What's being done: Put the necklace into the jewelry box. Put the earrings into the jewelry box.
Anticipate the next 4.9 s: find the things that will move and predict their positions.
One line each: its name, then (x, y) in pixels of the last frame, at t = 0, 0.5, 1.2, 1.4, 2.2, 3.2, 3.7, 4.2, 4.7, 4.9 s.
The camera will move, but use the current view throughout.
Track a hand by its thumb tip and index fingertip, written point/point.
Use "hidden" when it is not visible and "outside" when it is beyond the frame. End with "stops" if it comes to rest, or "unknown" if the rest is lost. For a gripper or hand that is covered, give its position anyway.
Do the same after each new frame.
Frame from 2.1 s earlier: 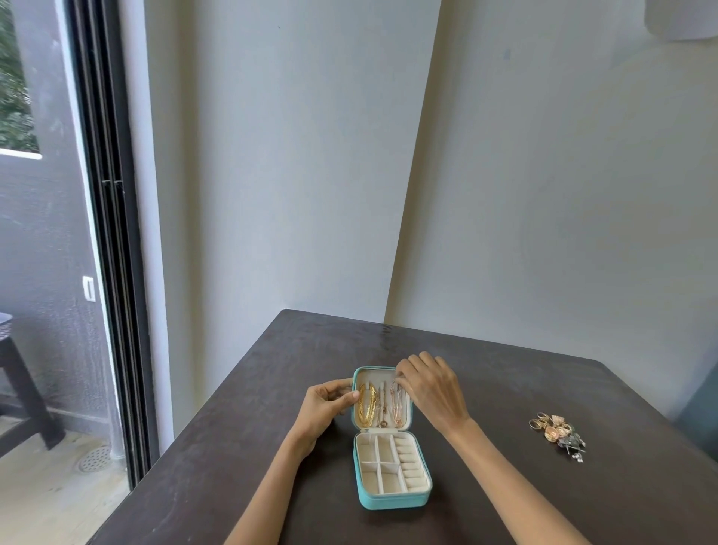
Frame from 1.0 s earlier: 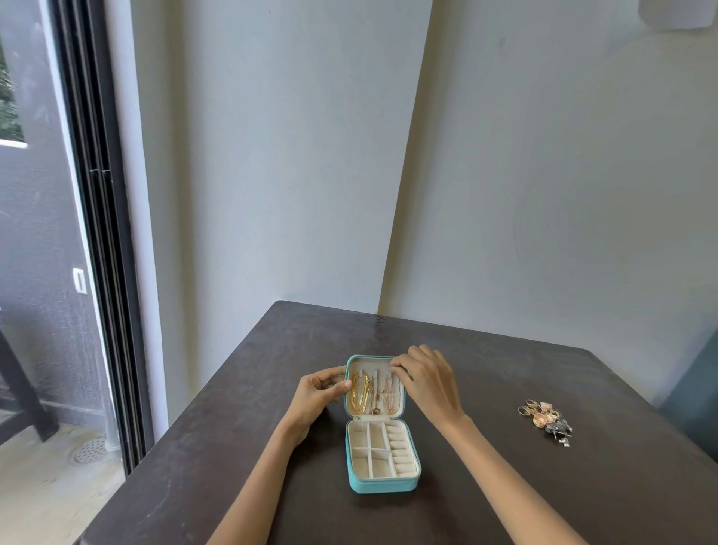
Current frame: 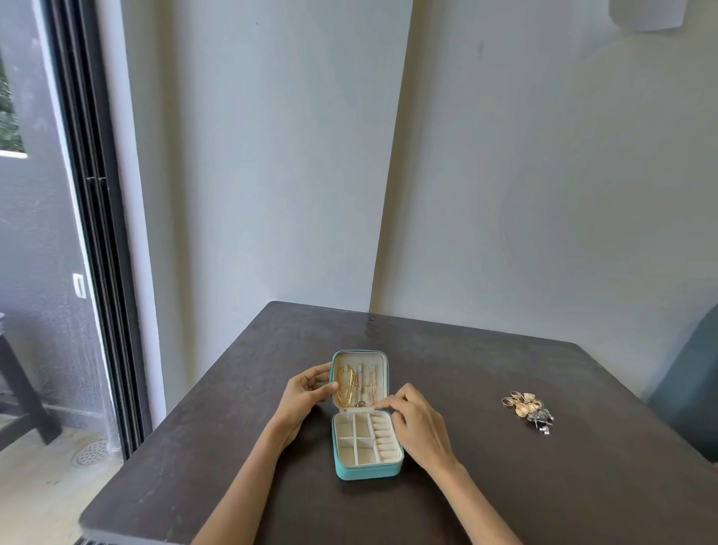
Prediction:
rose-gold disc earring: hidden hidden hidden hidden hidden hidden (510, 402) (500, 392) stops
left hand: (338, 385)/(339, 368) (339, 387)/(340, 371) (339, 385)/(339, 368) (333, 380)/(337, 369) (332, 355)/(341, 355) (496, 416)/(506, 403) (505, 396)/(513, 402) (502, 400)/(506, 397) (502, 393)/(497, 376) (500, 394)/(505, 380)
right hand: (396, 404)/(379, 403) (395, 411)/(380, 408) (400, 409)/(380, 404) (410, 409)/(388, 400) (404, 402)/(399, 391) (527, 407)/(528, 403) (516, 399)/(513, 398) (536, 423)/(518, 417) (542, 397)/(536, 391) (528, 393)/(524, 395)

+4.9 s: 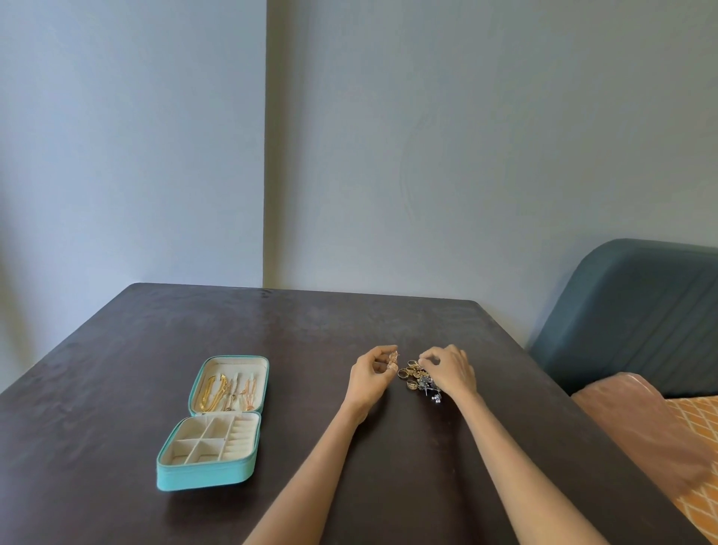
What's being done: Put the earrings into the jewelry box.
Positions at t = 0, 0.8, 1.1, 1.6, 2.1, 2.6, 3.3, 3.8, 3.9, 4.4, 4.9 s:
rose-gold disc earring: (393, 360) (392, 365) (386, 365) (353, 351) (230, 370) (214, 444) (209, 465) (213, 471) stops
rose-gold disc earring: hidden (421, 363) (413, 351) (368, 355) (251, 374) (223, 454) (221, 470) (221, 475) (216, 479) (209, 487) (209, 487)
left hand: (392, 367)/(397, 351) (392, 362)/(396, 361) (382, 363)/(383, 361) (353, 351)/(354, 349) (232, 376)/(232, 370) (204, 442)/(204, 438) (196, 453)/(193, 456) (202, 455)/(193, 465) (203, 458)/(192, 465) (239, 419)/(239, 419) (387, 398)/(396, 389)
right hand: (423, 359)/(420, 361) (418, 366)/(417, 365) (418, 341)/(415, 344) (367, 340)/(365, 350) (253, 358)/(252, 369) (227, 428)/(229, 447) (235, 443)/(226, 455) (232, 455)/(228, 449) (239, 452)/(230, 447) (273, 428)/(253, 424) (410, 402)/(404, 392)

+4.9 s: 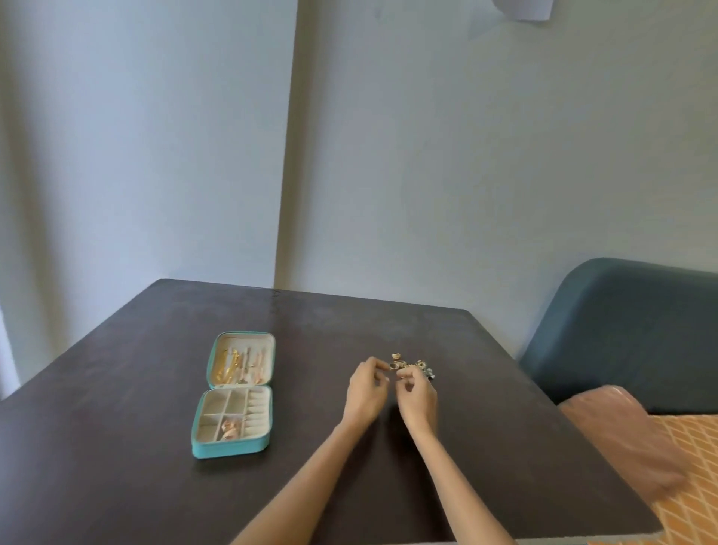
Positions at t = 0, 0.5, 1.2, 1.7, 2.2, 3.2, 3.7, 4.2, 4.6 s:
silver bell earring: hidden hidden (424, 374) (414, 373) (409, 372) (396, 370) (396, 372) (395, 372) (366, 368)
silver bell earring: hidden hidden hidden hidden hidden (418, 375) (420, 370) (423, 357) (388, 362)
left hand: (380, 380)/(389, 373) (391, 369)/(398, 360) (397, 370)/(396, 361) (403, 371)/(409, 363) (409, 368)/(405, 368) (391, 361)/(398, 357) (394, 362)/(400, 360) (392, 364)/(398, 362) (365, 359)/(369, 357)
right hand: (400, 386)/(395, 377) (408, 370)/(406, 369) (433, 382)/(431, 373) (421, 380)/(418, 376) (412, 375)/(414, 372) (422, 381)/(417, 368) (412, 370)/(410, 371) (432, 356)/(429, 358) (393, 354)/(386, 356)

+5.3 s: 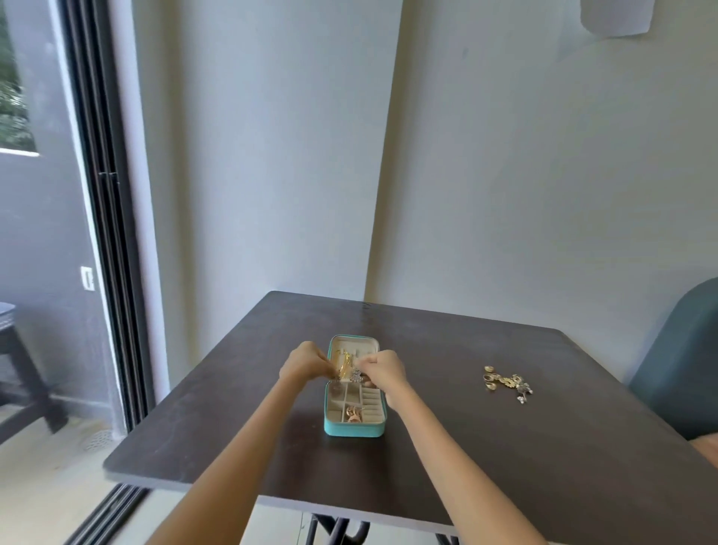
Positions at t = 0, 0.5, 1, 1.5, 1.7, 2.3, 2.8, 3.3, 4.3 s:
silver bell earring: (335, 379) (336, 389) stops
silver bell earring: (363, 379) (347, 389) (344, 390) (338, 393) stops
left hand: (336, 376)/(330, 375) (331, 384)/(327, 375) (329, 382)/(323, 380) (331, 380)/(326, 382) (329, 387)/(327, 384) (330, 393)/(327, 389) (349, 369)/(341, 366) (483, 385)/(486, 384) (514, 384)/(514, 377)
right hand: (357, 364)/(354, 373) (345, 375)/(340, 378) (358, 370)/(353, 375) (351, 385)/(345, 378) (345, 388)/(347, 378) (347, 386)/(349, 378) (376, 372)/(372, 365) (505, 393)/(502, 387) (512, 383)/(507, 377)

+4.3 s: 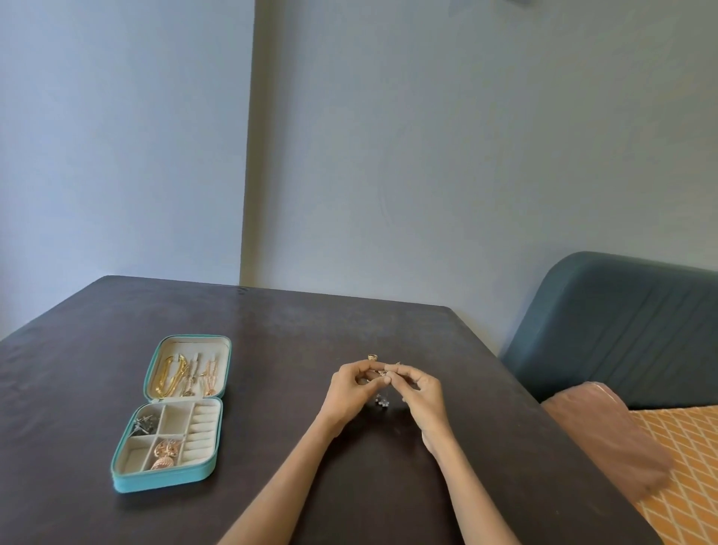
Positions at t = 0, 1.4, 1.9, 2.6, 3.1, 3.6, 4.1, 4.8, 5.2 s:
silver dangling earring: (380, 393) (365, 381) (353, 386) (205, 360) (178, 397) (177, 418) (171, 421) stops
silver dangling earring: hidden (386, 393) (382, 390) (240, 362) (197, 393) (185, 414) (178, 420) stops
left hand: (390, 378)/(391, 368) (374, 368)/(367, 368) (357, 355)/(363, 348) (171, 289)/(238, 321) (178, 379)/(185, 385) (174, 395)/(180, 394) (143, 407)/(172, 401) (251, 375)/(262, 373) (355, 382)/(361, 371)
right hand: (389, 376)/(385, 370) (389, 374)/(388, 367) (380, 364)/(378, 360) (261, 319)/(245, 309) (212, 377)/(207, 356) (207, 390)/(207, 369) (187, 400)/(181, 386) (267, 377)/(261, 371) (395, 382)/(388, 373)

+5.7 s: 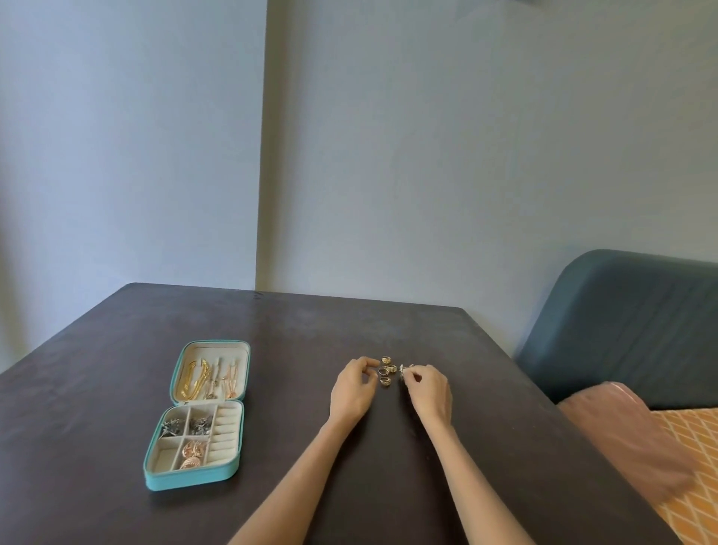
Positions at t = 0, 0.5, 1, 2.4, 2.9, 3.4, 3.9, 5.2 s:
round antique-gold earring: (404, 372) (377, 374) (376, 370) (352, 373) (294, 359) (239, 367) (162, 448) (171, 441)
round antique-gold earring: (412, 372) (412, 372) (413, 368) (362, 370) (312, 351) (256, 363) (197, 421) (177, 435)
left hand: (372, 371)/(380, 364) (378, 370)/(385, 363) (379, 366)/(383, 360) (354, 364)/(361, 356) (292, 351)/(299, 343) (231, 362)/(242, 357) (161, 442)/(158, 440) (162, 428)/(156, 434)
right hand: (408, 369)/(404, 375) (382, 376)/(375, 373) (427, 373)/(421, 366) (361, 365)/(358, 353) (314, 352)/(305, 335) (254, 366)/(248, 350) (197, 415)/(193, 402) (177, 419)/(182, 409)

